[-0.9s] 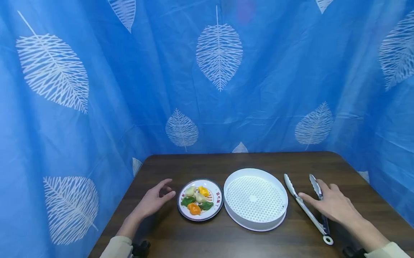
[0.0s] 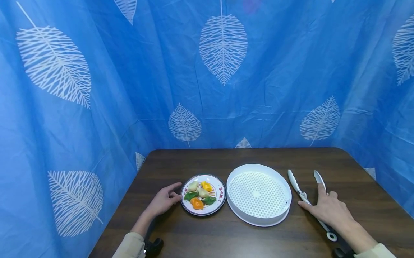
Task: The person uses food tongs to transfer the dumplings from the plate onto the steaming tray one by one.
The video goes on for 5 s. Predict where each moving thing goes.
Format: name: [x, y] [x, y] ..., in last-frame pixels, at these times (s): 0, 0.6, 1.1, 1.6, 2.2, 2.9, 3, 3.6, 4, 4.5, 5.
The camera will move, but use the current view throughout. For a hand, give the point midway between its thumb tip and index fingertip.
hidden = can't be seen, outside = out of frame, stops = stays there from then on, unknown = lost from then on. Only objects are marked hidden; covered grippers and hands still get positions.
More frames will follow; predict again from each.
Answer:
white-tipped metal food tongs: [313, 199] [312, 195] [310, 191] [309, 189] [293, 192] [261, 199] [259, 200] [240, 208] [236, 207] [231, 206] [231, 204]
right hand: [314, 195] [316, 190] [315, 187] [312, 190] [297, 193] [263, 203] [261, 204] [243, 212] [239, 211] [235, 212] [235, 210]

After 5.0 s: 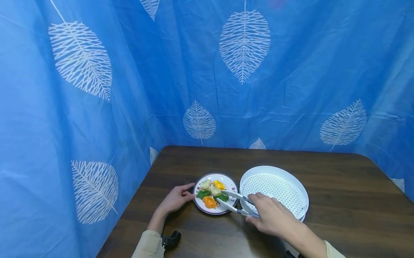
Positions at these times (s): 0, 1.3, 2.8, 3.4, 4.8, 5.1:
white-tipped metal food tongs: [245, 206] [264, 198] [278, 206] [275, 204] [240, 210] [237, 213]
green dumpling: [223, 197] [230, 184] [251, 195] stops
right hand: [249, 212] [267, 203] [284, 213] [281, 209] [244, 215] [240, 218]

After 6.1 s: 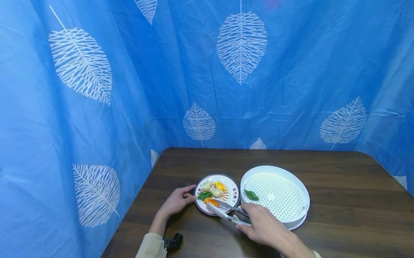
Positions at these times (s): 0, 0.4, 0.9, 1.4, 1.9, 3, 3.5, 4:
white-tipped metal food tongs: [235, 215] [239, 215] [249, 210] [264, 204] [283, 203] [288, 206] [287, 204] [276, 201]
orange dumpling: [212, 203] [212, 203] [221, 195] [236, 187] [254, 185] [263, 193] stops
right hand: [240, 223] [243, 222] [253, 215] [270, 209] [288, 208] [295, 211] [294, 209] [282, 206]

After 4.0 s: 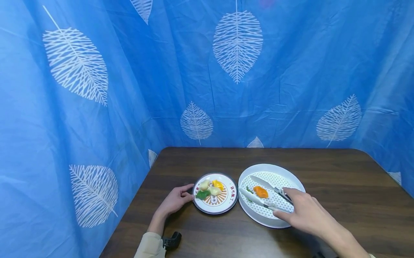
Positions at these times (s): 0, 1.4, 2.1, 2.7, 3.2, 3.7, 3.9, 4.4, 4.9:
white-tipped metal food tongs: [274, 199] [239, 199] [235, 199] [236, 201] [243, 195] [261, 190] [270, 190] [284, 190] [283, 192]
white dumpling: [214, 191] [214, 191] [214, 191] [215, 191] [219, 184] [237, 175] [244, 174] [262, 176] [262, 178]
right hand: [280, 203] [244, 203] [239, 205] [240, 206] [247, 199] [267, 194] [274, 194] [289, 195] [289, 197]

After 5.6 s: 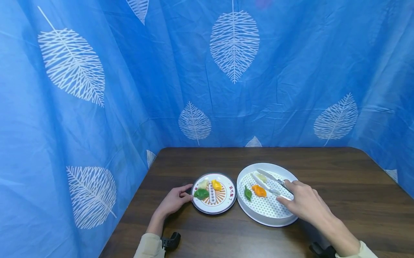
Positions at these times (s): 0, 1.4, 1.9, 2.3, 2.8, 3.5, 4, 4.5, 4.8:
white-tipped metal food tongs: [278, 188] [236, 196] [232, 197] [233, 196] [239, 193] [263, 201] [284, 209] [296, 217] [295, 216]
yellow dumpling: [216, 185] [216, 185] [216, 185] [217, 185] [219, 180] [232, 186] [247, 190] [258, 202] [259, 203]
right hand: [282, 193] [241, 202] [237, 203] [238, 202] [244, 198] [267, 206] [288, 215] [300, 224] [299, 222]

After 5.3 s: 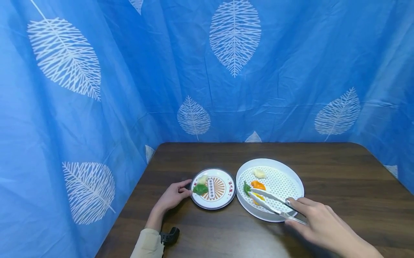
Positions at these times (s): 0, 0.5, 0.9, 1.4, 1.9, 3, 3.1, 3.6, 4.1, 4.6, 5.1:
white-tipped metal food tongs: [285, 210] [253, 203] [238, 199] [228, 197] [222, 199] [239, 201] [244, 201] [269, 197] [285, 194] stops
green dumpling: [201, 189] [201, 189] [201, 189] [201, 189] [201, 189] [216, 188] [220, 187] [244, 181] [261, 177] [268, 181] [266, 181]
right hand: [287, 215] [255, 207] [242, 204] [232, 201] [225, 201] [244, 206] [248, 206] [273, 202] [290, 200] [296, 200] [293, 198]

